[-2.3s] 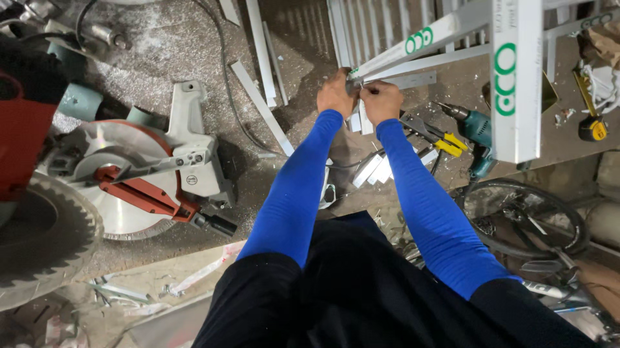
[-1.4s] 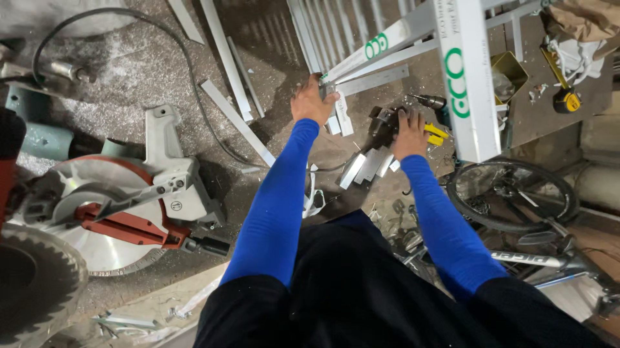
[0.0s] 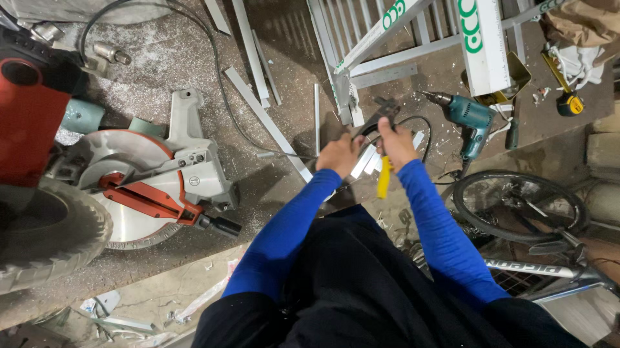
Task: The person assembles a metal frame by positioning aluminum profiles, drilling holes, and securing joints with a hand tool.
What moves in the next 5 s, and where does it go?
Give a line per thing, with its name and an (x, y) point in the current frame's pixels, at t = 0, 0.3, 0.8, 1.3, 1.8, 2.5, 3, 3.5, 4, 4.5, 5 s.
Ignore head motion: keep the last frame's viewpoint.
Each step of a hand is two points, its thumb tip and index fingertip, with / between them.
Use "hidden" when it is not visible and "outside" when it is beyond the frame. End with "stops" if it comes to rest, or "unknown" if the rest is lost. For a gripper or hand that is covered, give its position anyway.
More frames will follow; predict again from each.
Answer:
hand riveter with yellow handles: (378, 128) (361, 120) (354, 120) (350, 121) (349, 121) (340, 117) (339, 117) (332, 114) stops
left hand: (360, 137)/(349, 145) (343, 128)/(329, 132) (337, 128)/(322, 133) (334, 126)/(318, 130) (333, 126)/(316, 129) (328, 119)/(311, 121) (326, 117)/(309, 119) (323, 111)/(305, 108) (328, 99)/(320, 91) (348, 97)/(341, 91) (323, 152)/(304, 120)
right hand: (381, 121)/(380, 136) (367, 116)/(361, 127) (361, 117)/(354, 127) (359, 117)/(353, 127) (358, 118)/(348, 128) (355, 112)/(344, 125) (349, 112)/(343, 126) (351, 96)/(327, 105) (358, 98)/(333, 112) stops

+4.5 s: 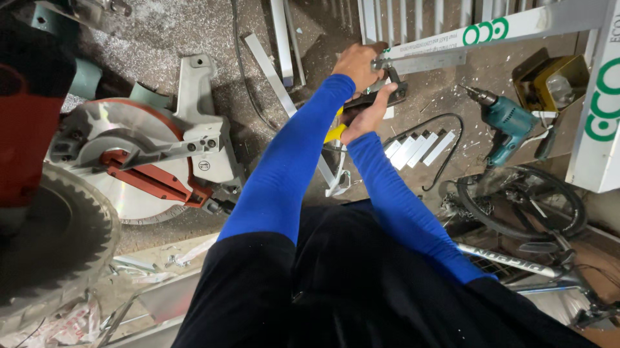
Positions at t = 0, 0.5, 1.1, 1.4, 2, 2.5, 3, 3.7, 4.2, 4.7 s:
left hand: (381, 74)/(373, 64) (344, 144)/(329, 102) (334, 132)/(326, 112) (333, 132)/(326, 113) (334, 133)/(327, 111) (331, 134)/(327, 108) (339, 137)/(328, 111) (337, 138)/(330, 115) (332, 138)/(331, 113) (337, 133)/(330, 113)
right hand: (398, 86)/(363, 96) (394, 85)/(359, 98) (386, 102)/(395, 96) (388, 110)/(395, 103) (403, 117)/(409, 111) (402, 117)/(406, 118) (388, 104)/(390, 101) (404, 97)/(403, 91) (402, 107)/(412, 108) (397, 109)/(405, 114)

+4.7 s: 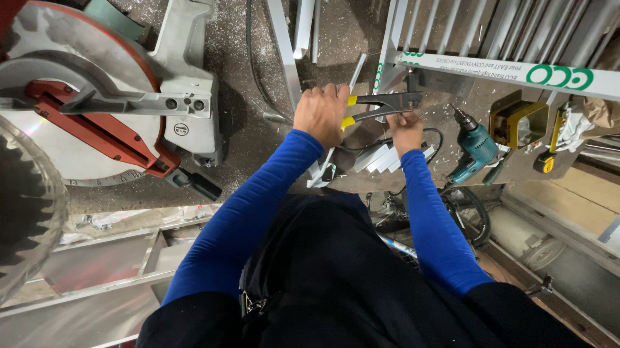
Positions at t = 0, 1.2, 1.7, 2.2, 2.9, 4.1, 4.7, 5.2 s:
left hand: (338, 121)/(337, 97) (354, 130)/(339, 99) (343, 124)/(341, 96) (337, 125)/(340, 95) (334, 121)/(338, 95) (354, 95)/(330, 91) stops
right hand: (389, 113)/(395, 120) (388, 114)/(392, 111) (388, 115)/(392, 112) (407, 121)/(411, 119) (612, 131)/(613, 115) (375, 99)/(360, 108) (389, 92)/(374, 106) (404, 87)/(365, 89)

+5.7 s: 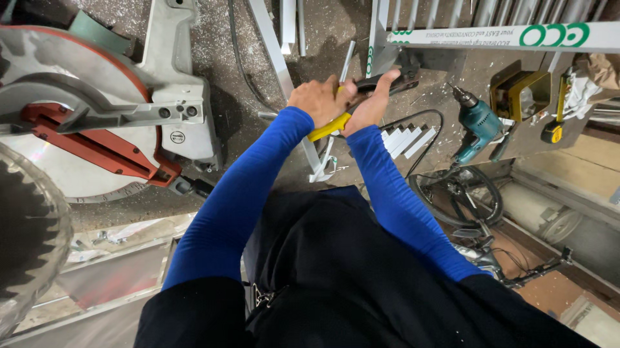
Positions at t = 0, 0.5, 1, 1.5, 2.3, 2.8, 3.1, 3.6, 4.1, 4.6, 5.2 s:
hand riveter with yellow handles: (368, 92) (375, 90) (379, 86) (380, 86) (379, 88) (382, 92) (381, 91) (378, 89) (381, 91) (374, 97) (371, 89)
left hand: (355, 86)/(333, 85) (338, 130)/(330, 93) (343, 117)/(331, 89) (340, 119)/(332, 92) (338, 124)/(330, 95) (341, 121)/(331, 93) (340, 121)/(330, 91) (335, 122)/(327, 93) (343, 123)/(333, 90) (353, 117)/(340, 96) (353, 94)/(332, 98)
right hand: (399, 72)/(366, 80) (401, 72)/(369, 80) (404, 100)/(397, 98) (393, 83)/(399, 69) (398, 84)/(401, 76) (483, 104)/(467, 88) (457, 99)/(441, 86) (444, 98)/(426, 92) (384, 78)/(368, 93) (381, 84)/(379, 96) (381, 83)/(371, 107)

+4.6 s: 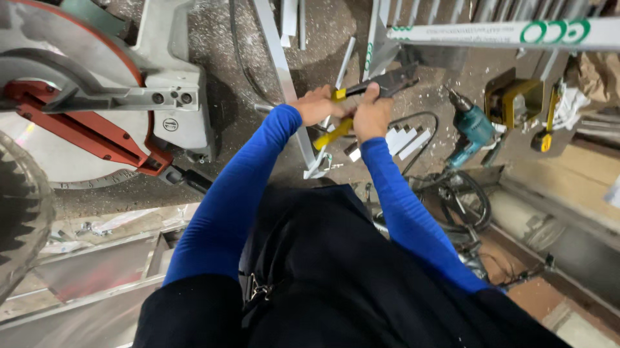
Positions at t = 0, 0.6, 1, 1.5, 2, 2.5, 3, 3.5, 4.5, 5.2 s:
hand riveter with yellow handles: (368, 94) (365, 86) (365, 83) (363, 80) (360, 81) (357, 81) (357, 78) (355, 81) (361, 79) (366, 80)
left hand: (347, 113)/(334, 93) (348, 90)/(326, 94) (347, 89)/(327, 94) (343, 91)/(326, 93) (339, 79)/(317, 77) (340, 75)/(315, 72) (340, 74)/(313, 70) (341, 74)/(313, 69) (343, 71)/(314, 70) (345, 72)/(317, 72)
right hand: (375, 81)/(373, 93) (375, 80)/(364, 104) (372, 76)/(367, 97) (373, 83)/(338, 86) (377, 77)/(335, 73) (376, 77)/(342, 70) (383, 77)/(346, 66) (388, 69)/(346, 67) (381, 84)/(385, 83) (403, 76)/(397, 75)

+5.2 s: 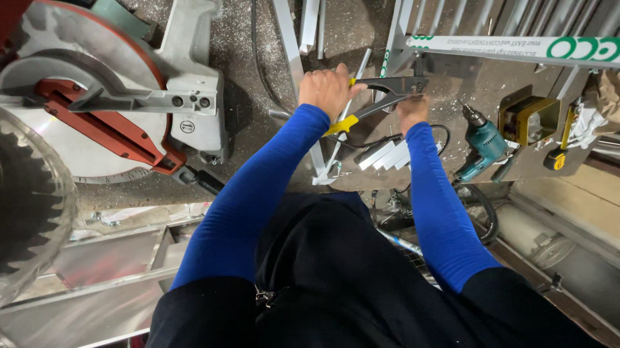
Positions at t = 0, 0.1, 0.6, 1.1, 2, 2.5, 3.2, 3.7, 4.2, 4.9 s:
left hand: (364, 85)/(336, 82) (364, 84)/(336, 82) (365, 86)/(336, 82) (365, 84)/(335, 81) (365, 84)/(337, 77) (365, 84)/(336, 78) (367, 85)/(339, 78) (364, 100)/(346, 78) (326, 117)/(335, 81) (365, 87)/(337, 82)
right hand: (420, 89)/(414, 87) (424, 88)/(414, 87) (401, 94)/(402, 87) (439, 118)/(407, 111) (421, 90)/(374, 72) (422, 82)/(373, 79) (421, 83)/(374, 77) (416, 83)/(376, 72) (416, 80)/(373, 77) (415, 79)/(375, 78)

